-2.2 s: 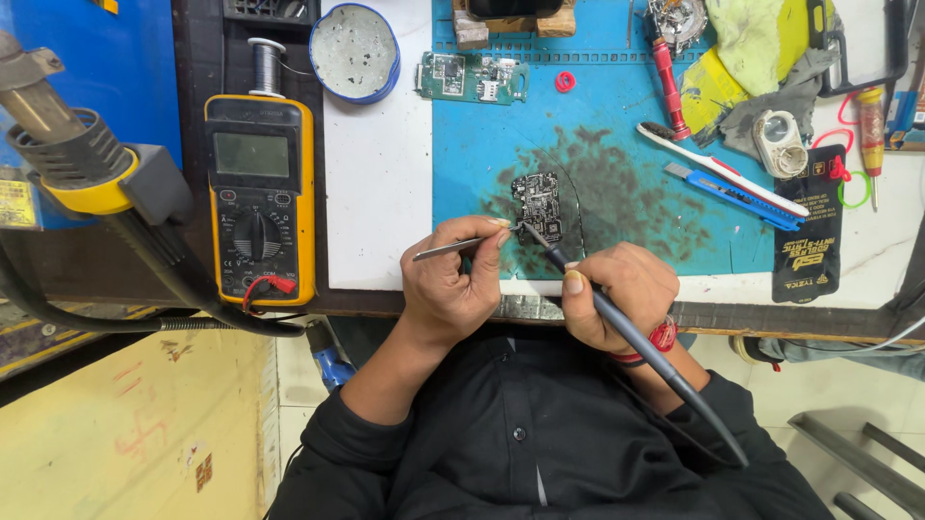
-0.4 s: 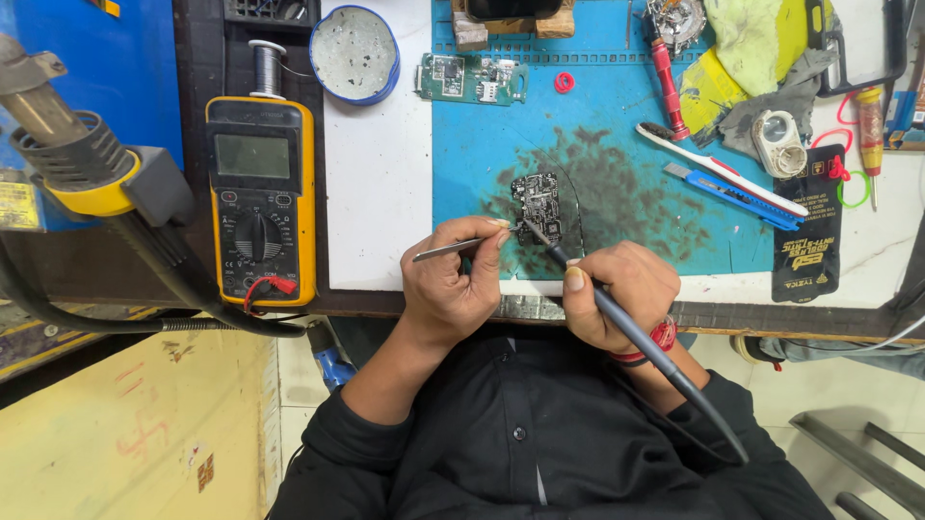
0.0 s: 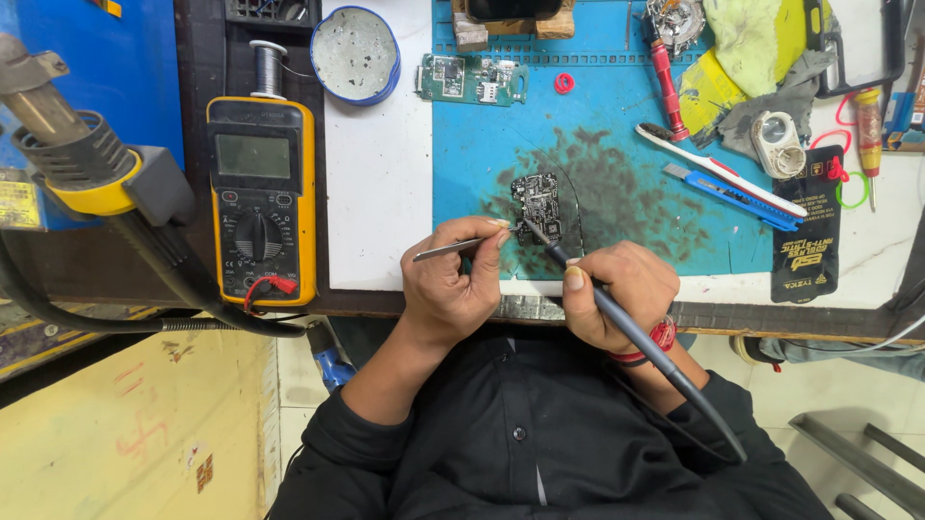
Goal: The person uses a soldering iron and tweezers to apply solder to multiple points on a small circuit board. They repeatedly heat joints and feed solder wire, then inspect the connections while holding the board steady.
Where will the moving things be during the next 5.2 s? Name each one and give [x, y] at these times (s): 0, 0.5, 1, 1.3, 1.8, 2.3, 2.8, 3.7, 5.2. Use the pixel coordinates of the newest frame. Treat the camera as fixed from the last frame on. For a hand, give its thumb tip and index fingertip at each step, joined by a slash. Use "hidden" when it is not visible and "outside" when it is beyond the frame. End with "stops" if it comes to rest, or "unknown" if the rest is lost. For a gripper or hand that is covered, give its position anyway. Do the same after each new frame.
grey soldering iron: [613, 312] [605, 349] [606, 269] [622, 241] [666, 250] [662, 257] [656, 258] [664, 254] [666, 255]
metal tweezers: [460, 246] [454, 279] [484, 223] [477, 196] [489, 185] [491, 194] [485, 195] [486, 190] [491, 191]
small black circuit board: [538, 208] [538, 208] [561, 187] [559, 158] [571, 146] stops
left hand: [506, 235]/[496, 229] [492, 268]/[481, 264] [528, 206]/[518, 196] [523, 182]/[512, 171] [535, 168]/[523, 159] [540, 175]/[527, 164] [533, 177]/[521, 167] [535, 173]/[523, 163] [542, 173]/[530, 163]
right hand: [577, 265]/[588, 270] [567, 300]/[576, 306] [580, 229]/[585, 206] [585, 206]/[623, 165] [622, 212]/[635, 202] [611, 216]/[626, 213] [606, 215]/[621, 212] [612, 212]/[625, 212] [618, 211]/[630, 213]

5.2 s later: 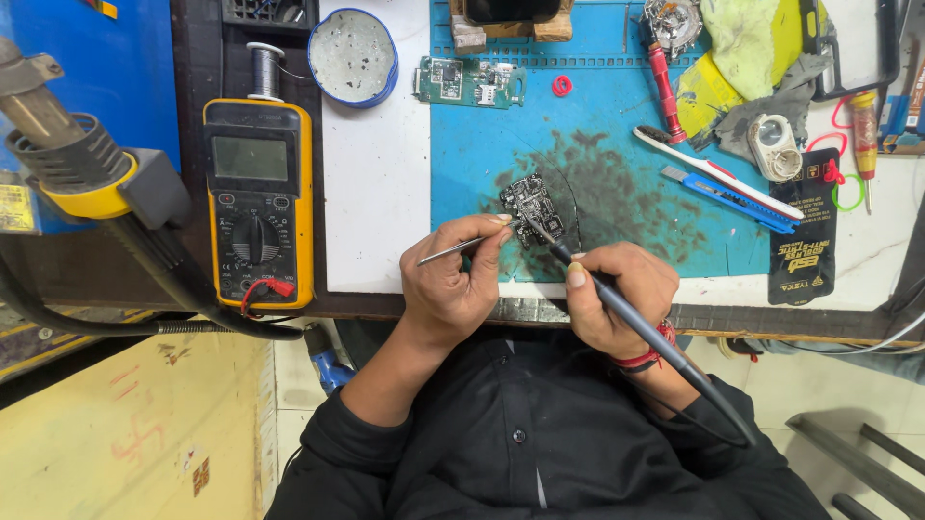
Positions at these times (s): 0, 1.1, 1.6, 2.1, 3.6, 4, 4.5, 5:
grey soldering iron: [614, 300] [616, 274] [583, 268] [639, 292] stops
right hand: [574, 260]/[584, 262] [580, 233]/[607, 204] [560, 237]/[565, 205] [582, 253]/[594, 240] [577, 248]/[585, 245] stops

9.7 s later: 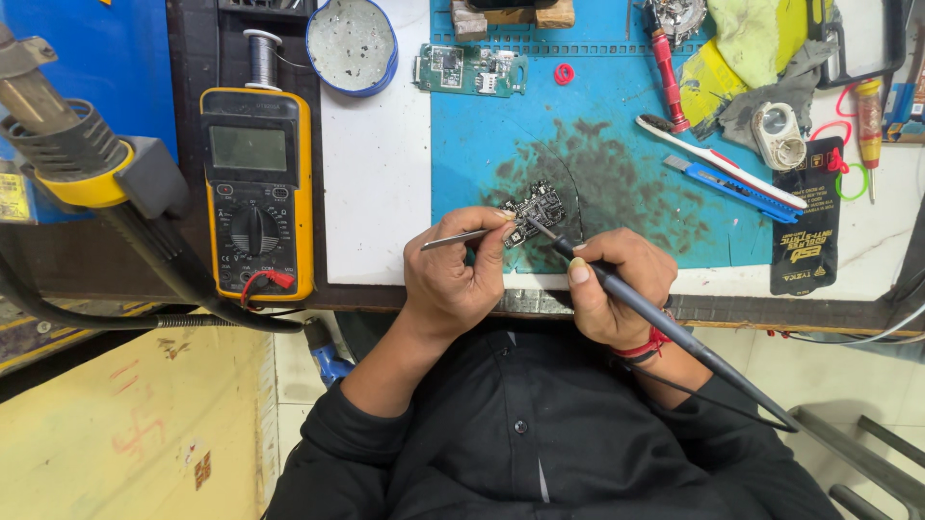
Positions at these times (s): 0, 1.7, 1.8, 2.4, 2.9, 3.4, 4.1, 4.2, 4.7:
grey soldering iron: [629, 296] [629, 303] [630, 303] [628, 303] [560, 265] [602, 275] [629, 294] stops
right hand: [575, 259]/[585, 253] [575, 265]/[587, 262] [576, 264]/[587, 261] [575, 267]/[585, 264] [546, 247]/[542, 208] [571, 246]/[600, 223] [574, 254]/[581, 254] stops

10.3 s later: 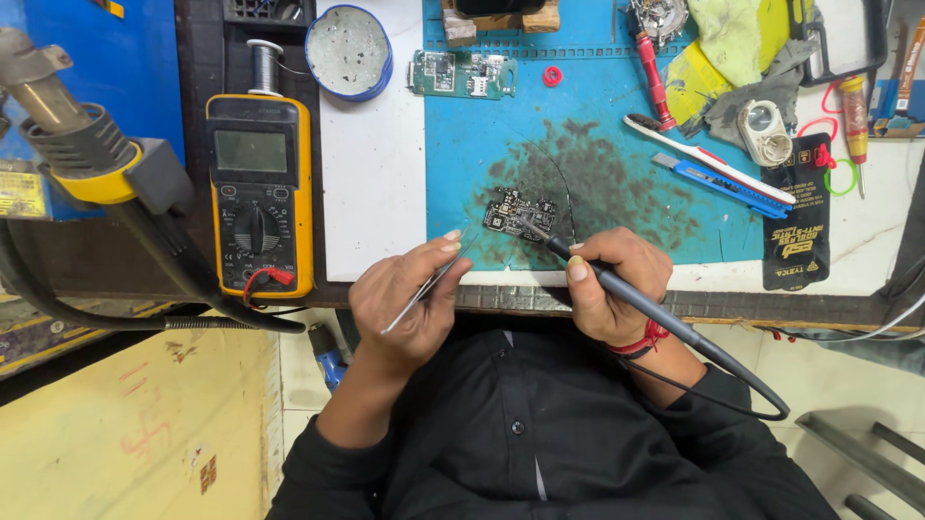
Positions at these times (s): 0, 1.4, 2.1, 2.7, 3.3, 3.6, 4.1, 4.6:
metal tweezers: [418, 296] [448, 271] [449, 269] [448, 267] [440, 251] [448, 252] stops
left hand: [467, 258]/[449, 244] [497, 246]/[491, 234] [496, 243]/[491, 232] [497, 241]/[491, 233] [492, 235]/[487, 224] stops

